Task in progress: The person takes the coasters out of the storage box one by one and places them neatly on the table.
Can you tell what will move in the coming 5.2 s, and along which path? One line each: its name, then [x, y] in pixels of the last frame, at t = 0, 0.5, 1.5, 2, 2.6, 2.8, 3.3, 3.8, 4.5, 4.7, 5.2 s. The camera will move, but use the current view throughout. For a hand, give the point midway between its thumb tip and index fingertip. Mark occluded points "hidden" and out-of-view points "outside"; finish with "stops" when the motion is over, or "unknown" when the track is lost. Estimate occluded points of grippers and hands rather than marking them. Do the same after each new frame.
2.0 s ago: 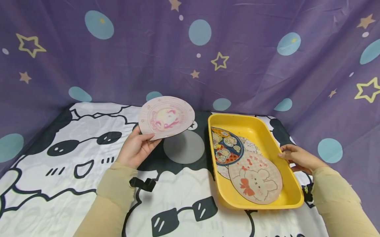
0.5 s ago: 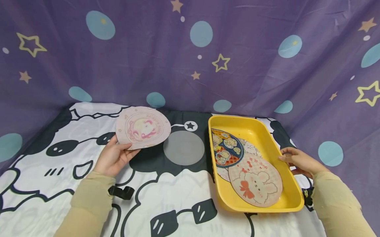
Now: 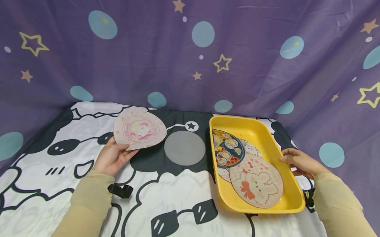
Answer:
pink round coaster with cartoon girl: [140, 129] [140, 133] [140, 135] stops
left hand: [124, 136] [123, 138] [123, 138] [123, 140] [124, 137] [124, 137] [123, 136] [120, 136] [125, 130] stops

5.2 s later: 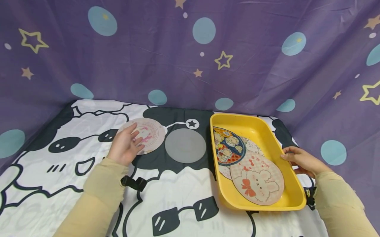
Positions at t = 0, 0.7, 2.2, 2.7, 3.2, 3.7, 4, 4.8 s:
left hand: [127, 125] [139, 120] [155, 114] [164, 113] [173, 112] [182, 109] [186, 109] [205, 102]

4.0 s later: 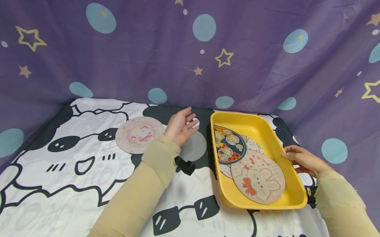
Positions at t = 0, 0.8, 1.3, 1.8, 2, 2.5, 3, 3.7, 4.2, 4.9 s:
left hand: [186, 108] [205, 101] [218, 112] [223, 121] [225, 124] [227, 128] [229, 132] [233, 136] [235, 140] [234, 146]

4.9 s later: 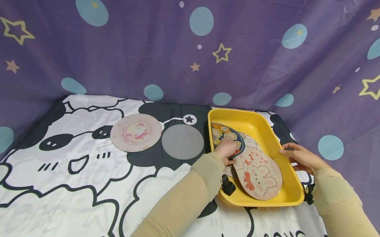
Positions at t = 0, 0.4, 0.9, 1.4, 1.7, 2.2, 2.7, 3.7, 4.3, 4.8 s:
pink round coaster with bunny and red bow: [257, 174] [258, 173] [259, 171] [257, 169] [257, 169] [256, 170] [255, 169] [256, 166] [260, 160] [260, 152]
left hand: [232, 143] [233, 149] [238, 147] [238, 142] [241, 147] [241, 153] [241, 147] [241, 152] [244, 146] [245, 141]

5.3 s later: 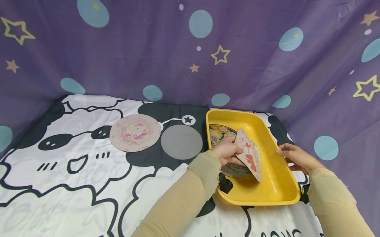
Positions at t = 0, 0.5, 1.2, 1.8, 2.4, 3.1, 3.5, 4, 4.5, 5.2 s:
pink round coaster with bunny and red bow: [248, 153] [249, 158] [248, 149] [244, 138] [233, 132] [219, 130] [211, 129] [198, 125] [180, 121] [157, 113]
left hand: [241, 145] [238, 149] [235, 143] [226, 134] [215, 130] [205, 133] [197, 132] [183, 128] [165, 123] [142, 116]

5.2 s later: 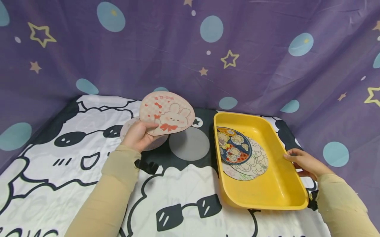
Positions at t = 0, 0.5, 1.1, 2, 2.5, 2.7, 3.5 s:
pink round coaster with bunny and red bow: [167, 114] [152, 114] [138, 112] [111, 114] [102, 115] [100, 117] [91, 121]
left hand: [152, 116] [137, 117] [124, 116] [98, 118] [90, 118] [88, 120] [80, 124]

